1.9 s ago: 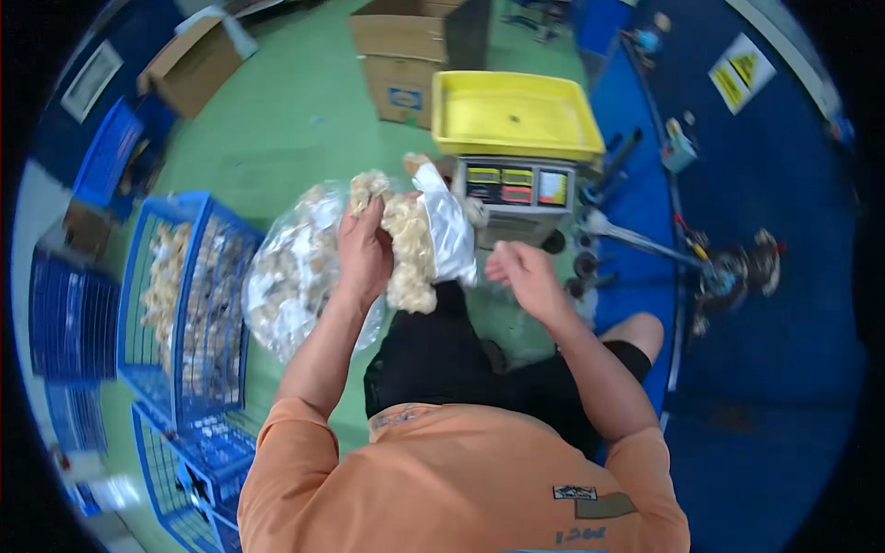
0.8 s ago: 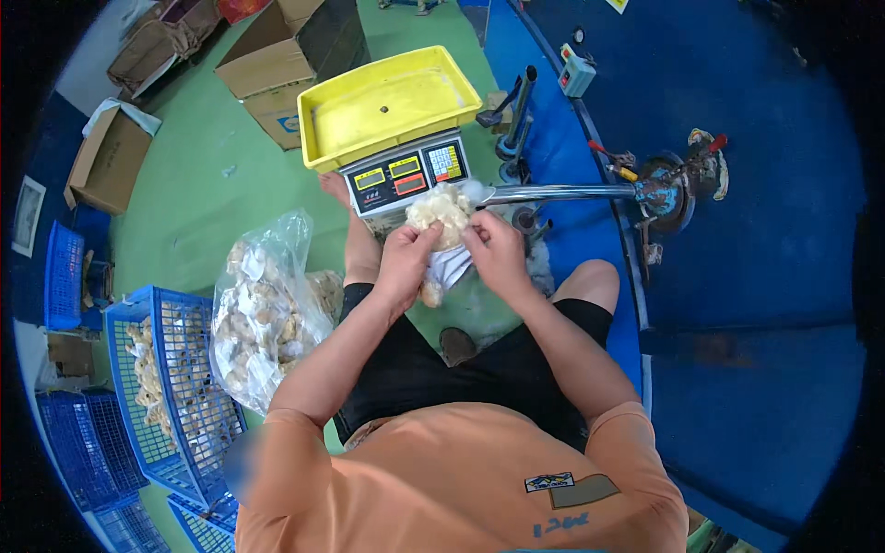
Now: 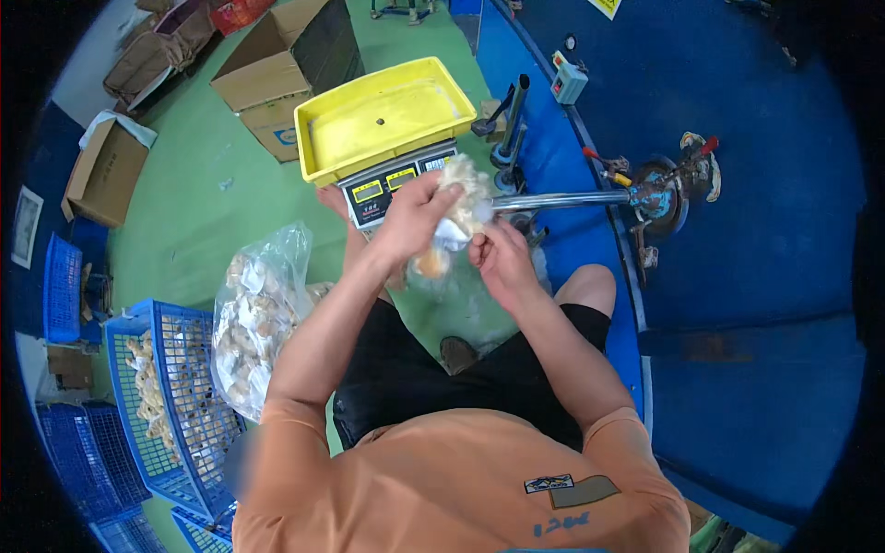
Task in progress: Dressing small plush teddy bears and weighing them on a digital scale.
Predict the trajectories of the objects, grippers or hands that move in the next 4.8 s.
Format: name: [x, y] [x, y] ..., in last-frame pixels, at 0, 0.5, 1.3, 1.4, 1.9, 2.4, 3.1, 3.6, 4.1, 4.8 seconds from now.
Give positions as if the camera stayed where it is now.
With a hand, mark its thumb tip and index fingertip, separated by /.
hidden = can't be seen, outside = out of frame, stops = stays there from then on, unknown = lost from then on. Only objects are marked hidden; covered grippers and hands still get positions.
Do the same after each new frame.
beige teddy bear in white shirt: [454, 218] [524, 209] [481, 222] [483, 226] [513, 219] [486, 218] [504, 219] [512, 218] [530, 215] [544, 187]
left hand: [461, 191]/[470, 190] [483, 205]/[485, 189] [496, 275]/[499, 265] [507, 280]/[514, 274] [499, 258]/[494, 239] [452, 191]/[465, 206] [447, 211]/[461, 204] [437, 205]/[453, 202] [468, 178]/[473, 182] [487, 187]/[494, 185]
right hand: [486, 225]/[481, 221] [568, 213]/[564, 209] [502, 185]/[510, 186] [505, 179]/[513, 180] [505, 216]/[518, 196] [485, 221]/[496, 200] [502, 221]/[500, 190] [536, 208]/[529, 187] [561, 207]/[555, 185] [574, 192]/[576, 180]

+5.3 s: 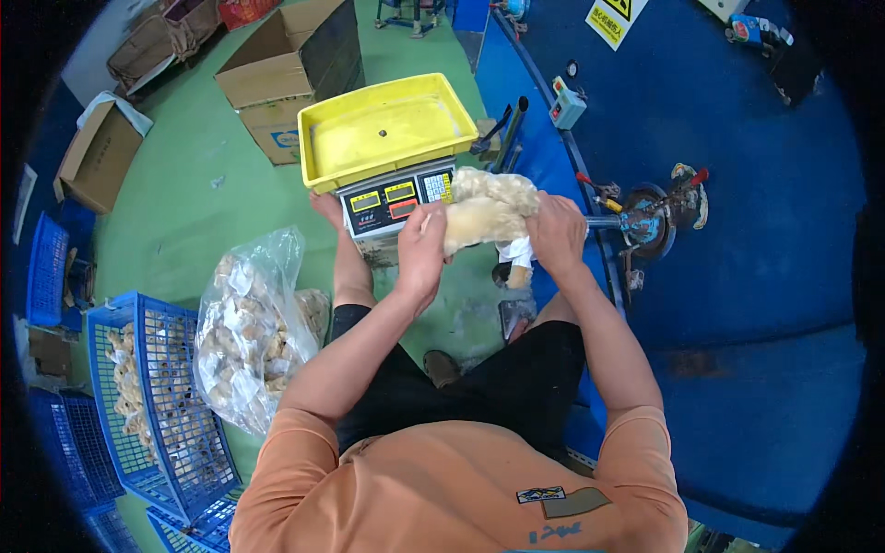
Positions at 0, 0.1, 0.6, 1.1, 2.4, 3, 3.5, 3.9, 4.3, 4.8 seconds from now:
beige teddy bear in white shirt: [494, 214] [488, 214] [472, 215] [481, 222] [482, 233] [494, 246] [484, 236] [482, 231] [504, 232] [477, 221]
left hand: [446, 215]/[447, 202] [445, 224]/[435, 200] [477, 250]/[430, 193] [474, 258]/[455, 200] [457, 225]/[456, 223] [463, 206]/[479, 196] [454, 208]/[473, 203] [454, 219]/[467, 210] [451, 225]/[464, 215] [468, 209]/[478, 200]
right hand: [531, 212]/[536, 208] [523, 212]/[529, 208] [504, 212]/[508, 202] [512, 206]/[512, 197] [538, 234]/[544, 222] [495, 231]/[513, 212] [493, 234]/[499, 206] [493, 225]/[493, 207] [496, 224]/[494, 209] [508, 227]/[507, 208]

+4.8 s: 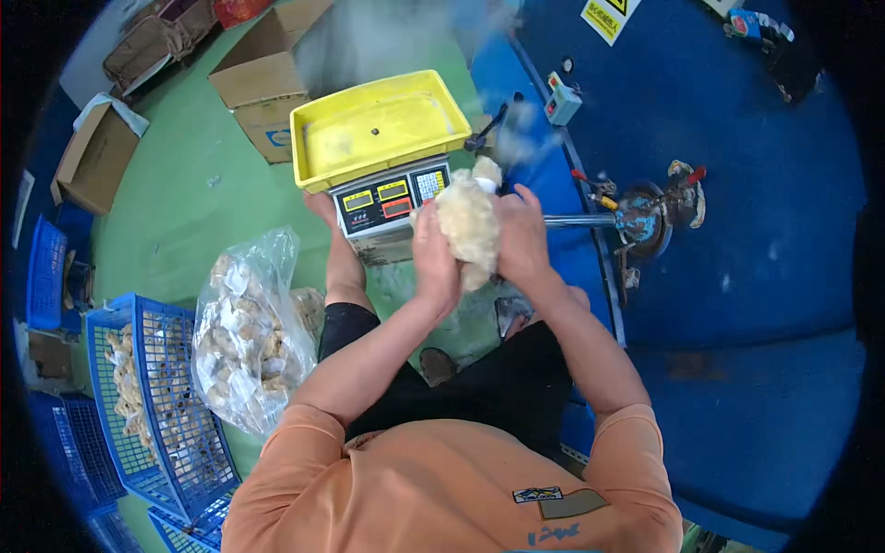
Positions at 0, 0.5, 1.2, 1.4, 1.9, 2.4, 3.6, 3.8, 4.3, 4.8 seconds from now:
beige teddy bear in white shirt: [469, 221] [459, 233] [452, 230] [493, 214] [383, 205] [344, 121] [328, 145] [328, 145] [341, 129] [307, 120]
left hand: [462, 207]/[472, 197] [479, 250]/[467, 214] [491, 251]/[483, 207] [525, 242]/[514, 190] [411, 233]/[405, 174] [367, 153]/[371, 123] [403, 303]/[402, 292] [379, 256]/[380, 245] [370, 122]/[372, 111] [356, 125]/[336, 89]
right hand: [503, 225]/[502, 206] [484, 235]/[483, 206] [474, 242]/[494, 196] [512, 241]/[532, 207] [454, 241]/[458, 228] [451, 244]/[449, 233] outside outside unknown

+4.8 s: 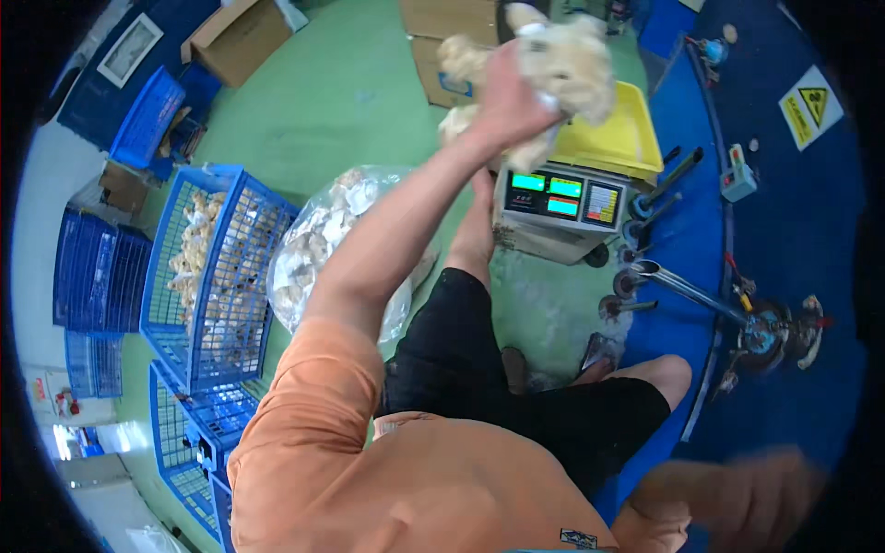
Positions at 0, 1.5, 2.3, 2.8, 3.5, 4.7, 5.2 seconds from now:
beige teddy bear in white shirt: [536, 80] [485, 357] [485, 357] [471, 324] [466, 322] [172, 222] [201, 230]
left hand: [569, 109]/[559, 63] [501, 376]/[517, 335] [495, 383]/[515, 340] [489, 326]/[502, 304] [473, 325]/[485, 300] [221, 220]/[205, 215] [406, 276]/[403, 263]
right hand: [732, 551]/outside [515, 371]/[505, 364] [515, 370]/[498, 357] [526, 370]/[511, 358] [552, 392]/[545, 375] [588, 316]/[584, 331] [492, 139]/[494, 154]

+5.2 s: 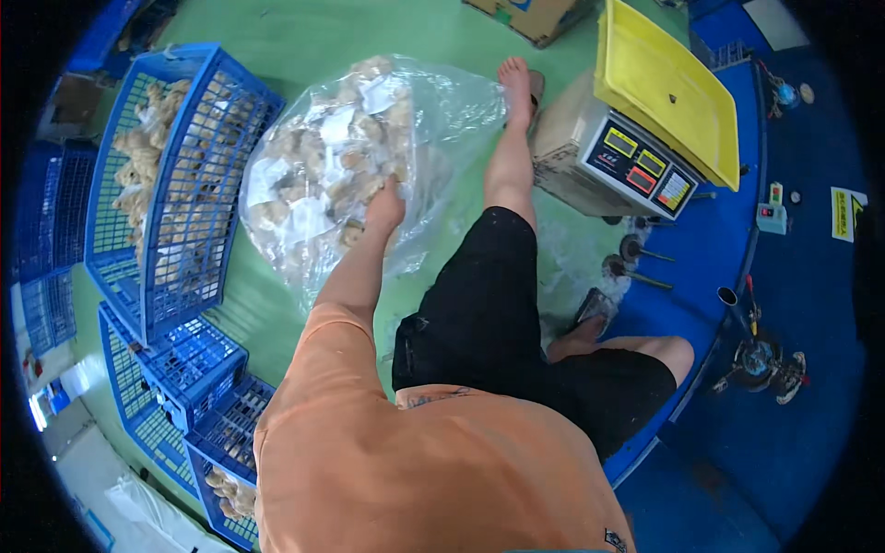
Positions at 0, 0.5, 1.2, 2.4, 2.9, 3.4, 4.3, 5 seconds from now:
beige teddy bear in white shirt: hidden [341, 180] [632, 264] [693, 269] [688, 282] [695, 292] [709, 282] [713, 280]
left hand: [398, 200]/[393, 184] [357, 186]/[356, 180] [612, 183]/[621, 163] [711, 259]/[718, 244] [663, 293]/[666, 248] [694, 276]/[707, 263] [676, 254]/[686, 235] [690, 253]/[685, 221]
right hand: [542, 66]/[540, 83] [627, 374]/[627, 376] [637, 293]/[656, 276] [696, 286]/[698, 289] [713, 296]/[714, 300] [696, 279]/[711, 273] [698, 272]/[716, 259] [704, 294]/[719, 276]

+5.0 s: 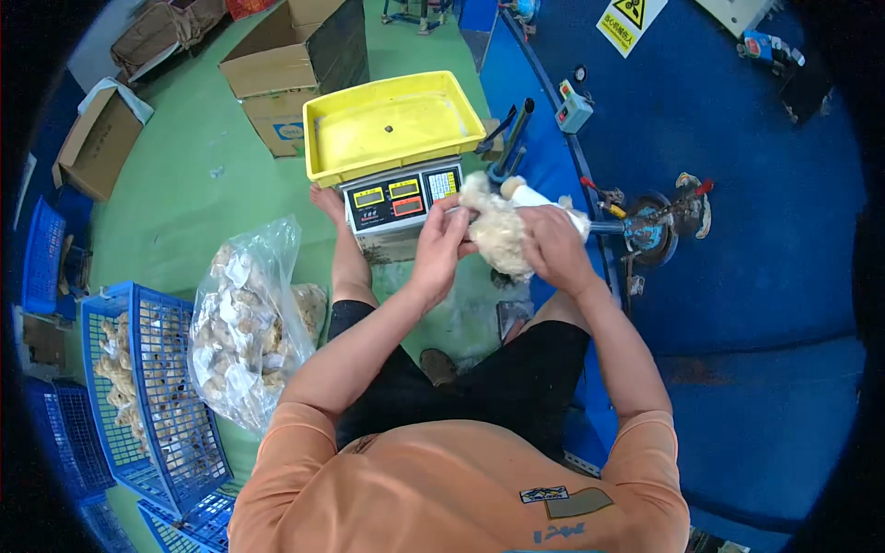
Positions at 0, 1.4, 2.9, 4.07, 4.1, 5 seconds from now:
beige teddy bear in white shirt: [519, 224] [495, 220] [486, 222] [486, 220] [481, 220] [472, 232]
left hand: [467, 225]/[455, 205] [447, 188]/[450, 183] [489, 257]/[446, 188] [456, 236]/[427, 187] [451, 240]/[427, 193] [449, 213]/[451, 210]
right hand: [525, 241]/[518, 217] [504, 217]/[513, 210] [504, 186]/[514, 198] [528, 228]/[540, 226] [525, 226]/[537, 223] [511, 215]/[530, 218]

